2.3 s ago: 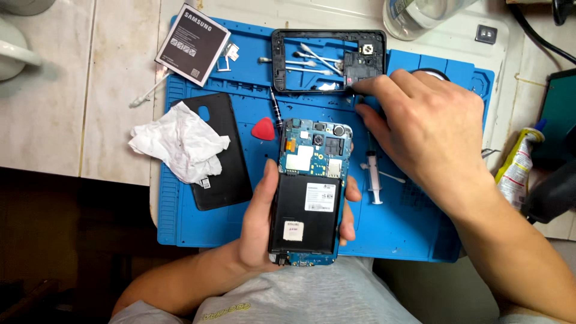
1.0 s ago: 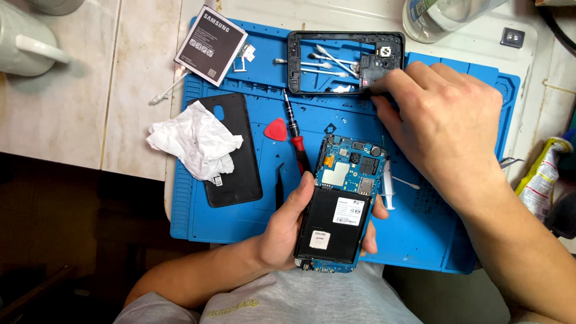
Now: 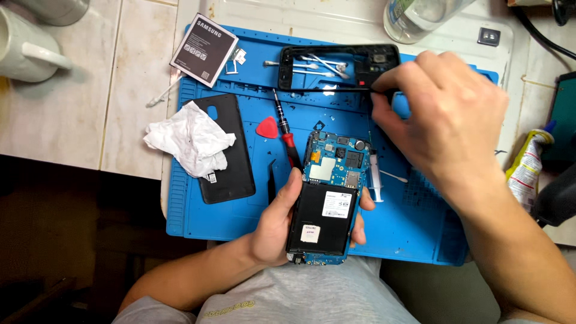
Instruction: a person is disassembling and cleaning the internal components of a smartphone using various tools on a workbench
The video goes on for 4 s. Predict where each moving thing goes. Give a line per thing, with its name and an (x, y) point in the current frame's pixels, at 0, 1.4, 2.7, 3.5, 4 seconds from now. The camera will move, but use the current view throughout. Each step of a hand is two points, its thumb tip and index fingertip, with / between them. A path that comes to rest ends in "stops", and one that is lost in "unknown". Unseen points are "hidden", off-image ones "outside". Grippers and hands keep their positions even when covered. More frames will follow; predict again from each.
opened smartphone with blue circuit board: (328, 198) (307, 186) (269, 159) (271, 149) (298, 167)
black plastic phone midframe: (338, 69) (424, 159) (436, 204) (385, 193) (401, 191)
left hand: (297, 171)/(368, 199) (267, 166)/(338, 166) (223, 146)/(299, 108) (232, 149)/(269, 95) (257, 155)/(311, 118)
right hand: (383, 82)/(387, 88) (489, 115)/(504, 72) (411, 228)/(455, 147) (363, 235)/(415, 159) (372, 223)/(406, 178)

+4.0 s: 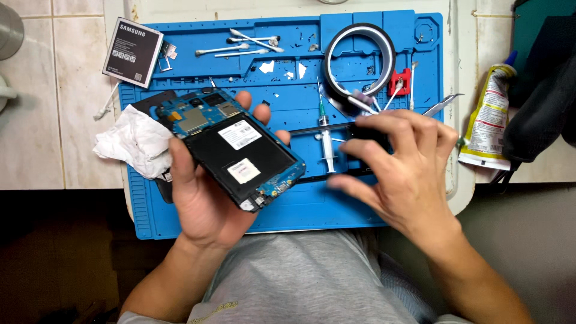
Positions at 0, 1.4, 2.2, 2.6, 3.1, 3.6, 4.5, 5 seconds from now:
opened smartphone with blue circuit board: (228, 148) (258, 140) (262, 143) (262, 142) (262, 142) (263, 143) (170, 128) (248, 131)
black plastic phone midframe: (340, 153) (341, 138) stops
syringe with green needle hub: (327, 141) (408, 164) (391, 165) (389, 167) (390, 170) (385, 169) (287, 128) (314, 166)
purple and white toothbrush: (371, 107) (371, 107) (371, 107) (371, 107) (371, 107) (371, 107) (371, 107) (385, 118)
left hand: (170, 142)/(238, 98) (205, 127)/(281, 110) (208, 130)/(289, 108) (207, 130)/(288, 110) (208, 129)/(287, 109) (209, 130)/(289, 109) (112, 128)/(190, 71) (198, 117)/(278, 82)
right hand: (323, 193)/(352, 140) (440, 165)/(459, 150) (427, 165)/(451, 153) (428, 167)/(453, 158) (431, 170)/(460, 160) (429, 168)/(458, 159) (309, 168)/(307, 145) (383, 129)/(389, 123)

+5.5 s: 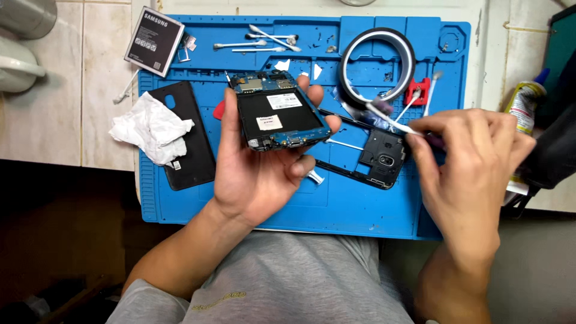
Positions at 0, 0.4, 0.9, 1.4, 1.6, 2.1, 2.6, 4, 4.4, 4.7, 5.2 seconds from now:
opened smartphone with blue circuit board: (275, 110) (277, 118) (267, 128) (258, 151) (263, 145) (272, 140) (281, 142) stops
purple and white toothbrush: (419, 134) (367, 190) (377, 181) (396, 180) (392, 182) (394, 168) (398, 169) (396, 169) (391, 169) (396, 169) (387, 175)
left hand: (227, 93)/(304, 79) (228, 96)/(312, 74) (215, 135)/(275, 78) (224, 188)/(245, 96) (229, 182)/(249, 92) (239, 171)/(263, 103) (253, 175)/(271, 96) (260, 173)/(277, 95) (261, 171)/(277, 97) (257, 169)/(277, 96) (257, 171)/(275, 98)
right hand: (407, 134)/(415, 127) (378, 180)/(382, 176) (390, 193)/(387, 178) (395, 191)/(387, 178) (392, 191)/(398, 184) (393, 180)/(394, 175) (390, 186)/(388, 181) (383, 187)/(382, 185) (380, 185)/(382, 183) (384, 185)/(385, 182) (377, 188)/(379, 186)

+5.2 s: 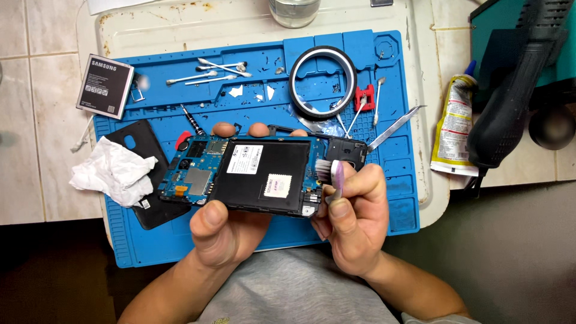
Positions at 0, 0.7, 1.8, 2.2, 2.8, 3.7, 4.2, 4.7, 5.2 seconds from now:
opened smartphone with blue circuit board: (240, 175) (237, 175) (223, 170) (221, 169) (219, 168) (232, 171) (244, 172) (206, 175) (191, 188)
purple and white toothbrush: (337, 192) (339, 184) (331, 188) (329, 187) (328, 188) (337, 186) (340, 180) (355, 155) (315, 157)
left hand: (217, 208)/(228, 133) (217, 208)/(226, 131) (196, 205)/(208, 125) (192, 205)/(205, 128) (193, 203)/(203, 127) (209, 202)/(219, 129) (219, 202)/(230, 130) (160, 188)/(210, 123) (128, 197)/(198, 129)
right hand: (338, 201)/(342, 197) (341, 199)/(346, 199) (335, 199)/(338, 197) (333, 196)/(338, 196) (333, 196)/(338, 195) (336, 193)/(344, 193) (338, 190)/(344, 190) (341, 156)/(342, 153) (313, 161)/(321, 158)

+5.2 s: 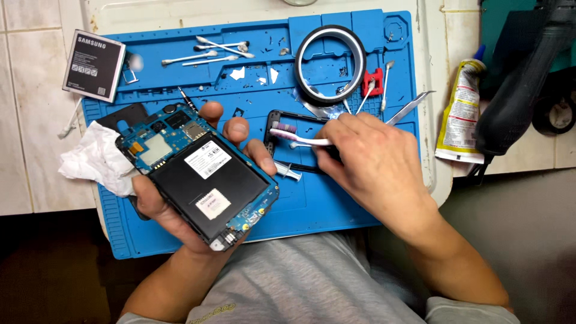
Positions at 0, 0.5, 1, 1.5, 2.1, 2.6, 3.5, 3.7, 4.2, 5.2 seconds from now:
opened smartphone with blue circuit board: (198, 174) (201, 176) (204, 181) (205, 186) (212, 169) (224, 156) (227, 164) (228, 164) (232, 163) (234, 161)
purple and white toothbrush: (322, 142) (324, 132) (325, 128) (318, 130) (352, 137) (354, 170) (371, 174) (377, 179) (379, 190) (365, 181)
white cotton swab: (306, 146) hidden hidden hidden (322, 148) (304, 182) (324, 179) (326, 179) (322, 183) (317, 183)
left hand: (130, 184)/(203, 110) (144, 190)/(217, 115) (150, 195)/(222, 119) (155, 203)/(224, 121) (156, 178)/(224, 114) (162, 165)/(228, 104) (179, 184)/(223, 115) (181, 182)/(225, 114) (184, 184)/(228, 115) (187, 182)/(230, 115)
right hand: (320, 147)/(329, 144) (320, 135)/(324, 134) (327, 144)/(320, 121) (324, 142)/(325, 131) (326, 161)/(331, 164) (307, 192)/(304, 181) (312, 176)/(326, 176) (312, 180)/(325, 174) (313, 179)/(336, 182) (308, 185)/(324, 183)

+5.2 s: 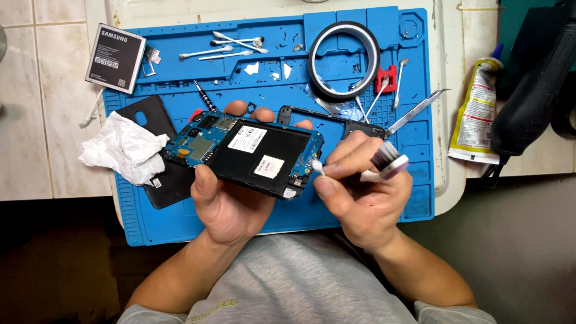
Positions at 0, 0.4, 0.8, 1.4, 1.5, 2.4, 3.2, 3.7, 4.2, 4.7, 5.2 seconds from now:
opened smartphone with blue circuit board: (245, 153) (247, 153) (237, 156) (235, 148) (235, 148) (235, 149) (233, 149) (239, 149) (234, 154) (241, 163) (245, 165)
purple and white toothbrush: (373, 176) (383, 183) (376, 141) (340, 170) (337, 170) (378, 142) (379, 151) (382, 166) (405, 141) (403, 104) (385, 96)
white cotton swab: (326, 176) (329, 179) (336, 138) (324, 146) (324, 146) (324, 146) (337, 147) (322, 171) (359, 132) (373, 99) (358, 74)
left hand: (200, 170)/(242, 108) (203, 170)/(243, 108) (193, 171)/(237, 109) (185, 162)/(233, 103) (184, 164)/(233, 103) (188, 168)/(232, 103) (183, 164)/(230, 105) (189, 163)/(237, 105) (185, 167)/(234, 108) (194, 173)/(251, 111) (202, 173)/(257, 114)
right hand: (317, 179)/(333, 178) (318, 174)/(339, 175) (331, 143)/(348, 147) (350, 174)/(332, 181) (348, 173)/(330, 180) (375, 145)/(362, 144) (340, 153)/(352, 158) (320, 171)/(330, 169) (360, 143)/(368, 146) (373, 106)/(391, 110) (356, 96)/(380, 94)

